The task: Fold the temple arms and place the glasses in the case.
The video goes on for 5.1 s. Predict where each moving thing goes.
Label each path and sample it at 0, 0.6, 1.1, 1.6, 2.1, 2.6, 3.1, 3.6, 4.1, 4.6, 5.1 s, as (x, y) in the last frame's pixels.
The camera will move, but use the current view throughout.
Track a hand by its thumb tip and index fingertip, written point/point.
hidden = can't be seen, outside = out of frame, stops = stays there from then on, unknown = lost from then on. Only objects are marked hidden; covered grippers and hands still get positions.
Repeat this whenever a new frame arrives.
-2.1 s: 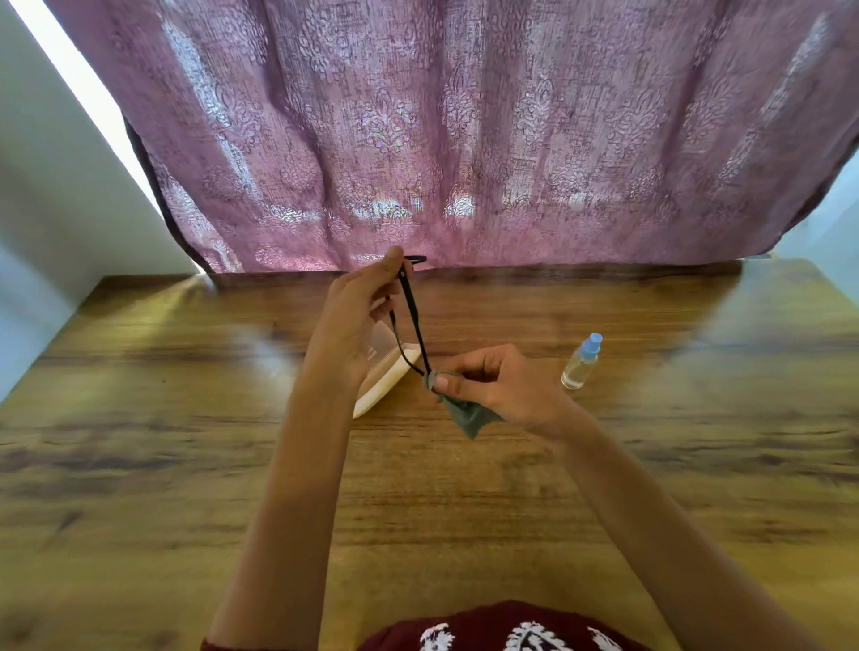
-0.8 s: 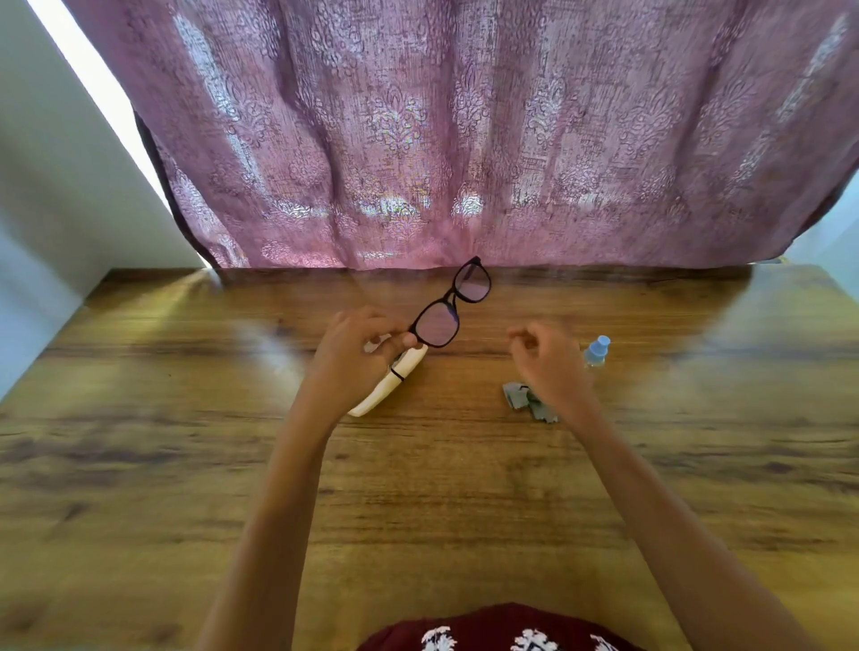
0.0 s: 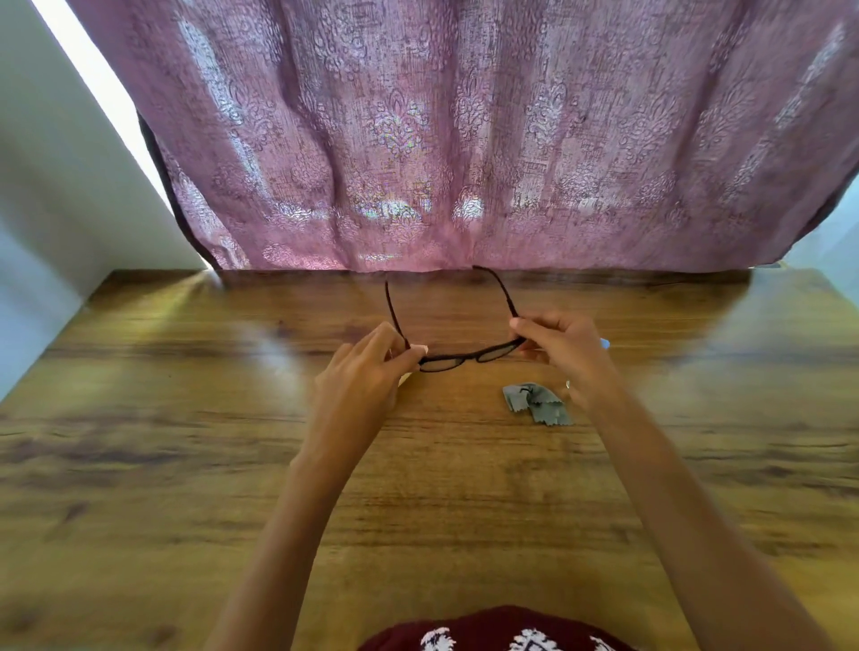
black-framed eyeglasses: (468, 356) (444, 375) (443, 388) (427, 391) (389, 361) (403, 354) (408, 382) (406, 387) (407, 401) stops
translucent plastic glasses case: (404, 377) (404, 377) (404, 377) (404, 377) (404, 377) (371, 368) (407, 375) (410, 381) (410, 387) stops
left hand: (404, 361)/(416, 351) (400, 356)/(399, 343) (398, 381)/(401, 367) (391, 399)/(401, 395) (323, 381)/(317, 385) (329, 364)/(334, 364) (362, 359)/(366, 356) (395, 403)/(370, 357) (403, 432)/(368, 358) stops
right hand: (511, 322)/(510, 319) (492, 358)/(485, 349) (487, 364)/(483, 357) (479, 371)/(471, 353) (450, 342)/(443, 335) (466, 342)/(461, 336) (458, 370)/(460, 365) (457, 384)/(458, 378) (459, 389)/(458, 386) (443, 384)/(439, 364) (430, 399)/(423, 392)

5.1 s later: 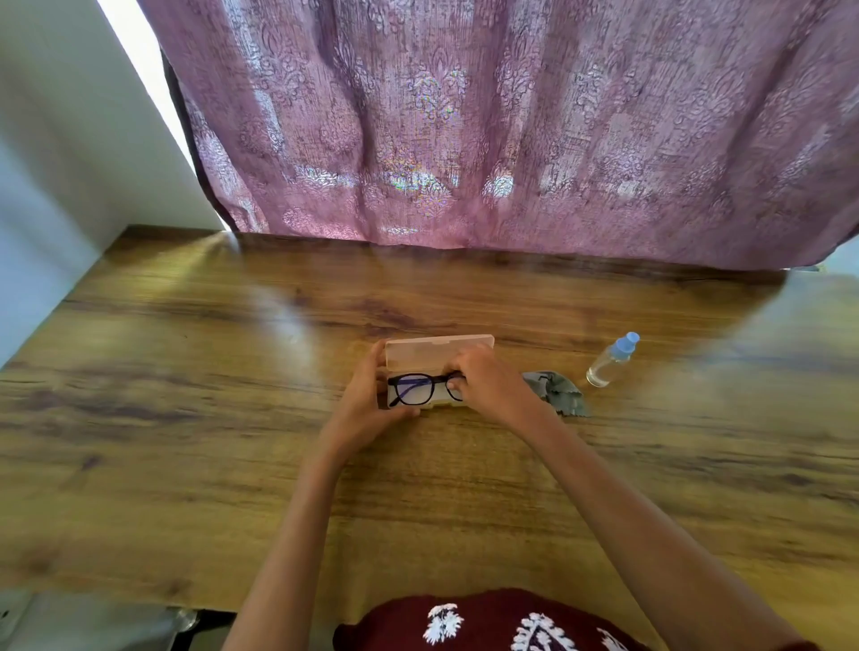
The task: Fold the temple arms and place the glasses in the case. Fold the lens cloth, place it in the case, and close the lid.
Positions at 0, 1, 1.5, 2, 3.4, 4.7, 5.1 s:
black-framed eyeglasses: (438, 384) (472, 373) stops
gray-green lens cloth: (556, 392) (547, 387) (552, 384) (529, 376) (505, 360) (515, 352) (511, 353)
left hand: (419, 409)/(383, 337) (419, 403)/(381, 332) (420, 383)/(375, 318) (517, 354)/(522, 350) (481, 352)/(485, 325) (500, 347)/(505, 330) (492, 355)/(503, 331)
right hand: (448, 379)/(441, 372) (552, 391)/(535, 367) (541, 367)/(535, 368) (518, 345)/(511, 343) (512, 360)/(508, 338) (549, 323)/(524, 319) (525, 359)/(516, 340)

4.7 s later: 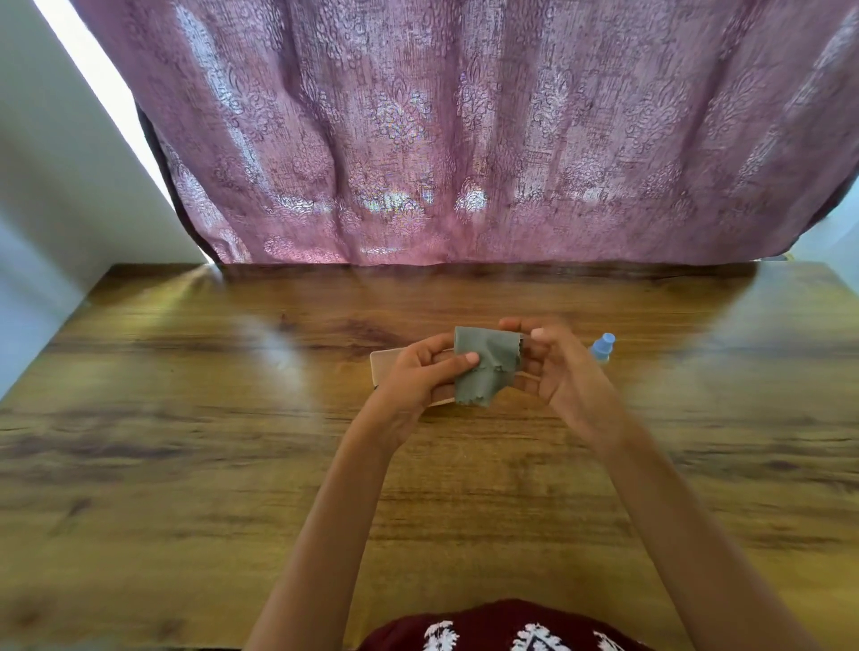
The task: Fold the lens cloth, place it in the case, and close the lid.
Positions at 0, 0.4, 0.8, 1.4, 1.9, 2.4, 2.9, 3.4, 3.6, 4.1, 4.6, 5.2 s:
gray-green lens cloth: (486, 362) (483, 363) (477, 363) (460, 362) (428, 371) (430, 379) (434, 392) (437, 393) (437, 393) (437, 393) hidden hidden
translucent plastic glasses case: (400, 372) (400, 372) (400, 372) (400, 372) (400, 372) (400, 372) (415, 376) (413, 376) (415, 379) (415, 391) (416, 395) (422, 401)
left hand: (477, 358)/(483, 341) (471, 366)/(480, 342) (449, 345)/(460, 333) (446, 350)/(449, 341) (413, 366)/(405, 365) (420, 377)/(398, 370) (420, 389)/(371, 364) (429, 401)/(379, 361) (410, 428)/(363, 359) (405, 421)/(363, 359) (411, 422)/(378, 375) (405, 395)/(396, 401)
right hand: (523, 331)/(500, 328) (502, 368)/(493, 349) (507, 365)/(494, 359) (478, 355)/(468, 349) (435, 363)/(449, 351) (439, 371)/(449, 360) (449, 369)/(456, 364) (452, 342)/(447, 341) (458, 345)/(450, 343) (466, 378)/(456, 372) (469, 409)/(454, 390) (460, 398)/(475, 382)

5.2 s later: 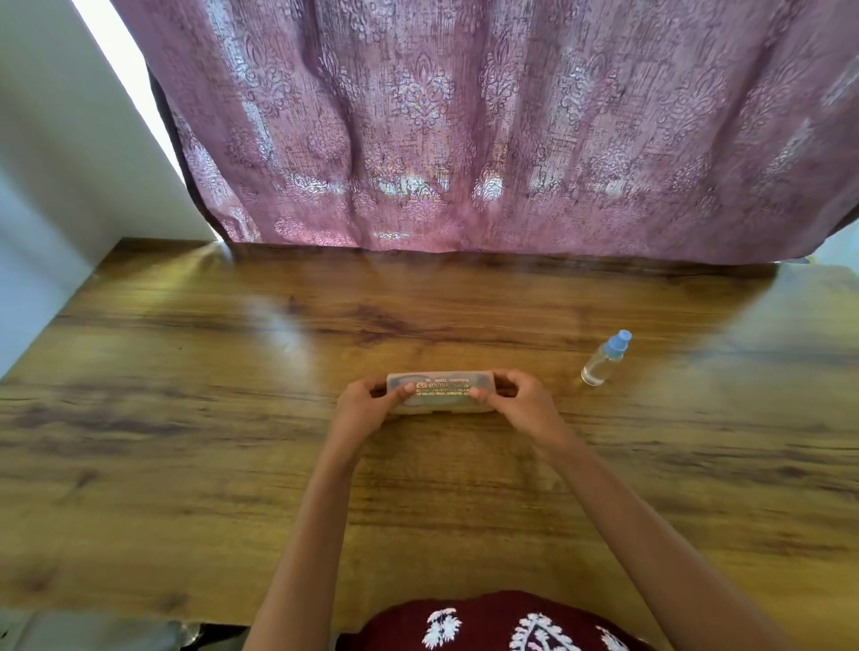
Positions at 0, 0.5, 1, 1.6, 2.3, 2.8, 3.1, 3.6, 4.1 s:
translucent plastic glasses case: (442, 392) (452, 383) (465, 372) (480, 321) stops
small clear spray bottle with blue cap: (605, 358) (605, 358) (605, 358) (605, 358) (605, 358) (605, 358) (613, 355) (557, 316) (559, 316)
left hand: (414, 383)/(404, 389) (420, 376)/(411, 384) (435, 361)/(425, 368) (455, 308)/(435, 315) (454, 318)/(435, 321) stops
right hand: (469, 389)/(485, 373) (481, 378)/(493, 367) (494, 372)/(506, 362) (508, 317)/(521, 318) (548, 296)/(555, 287) (582, 346)/(625, 321) (592, 366)/(612, 352) (540, 328)/(557, 308) (541, 329)/(558, 309)

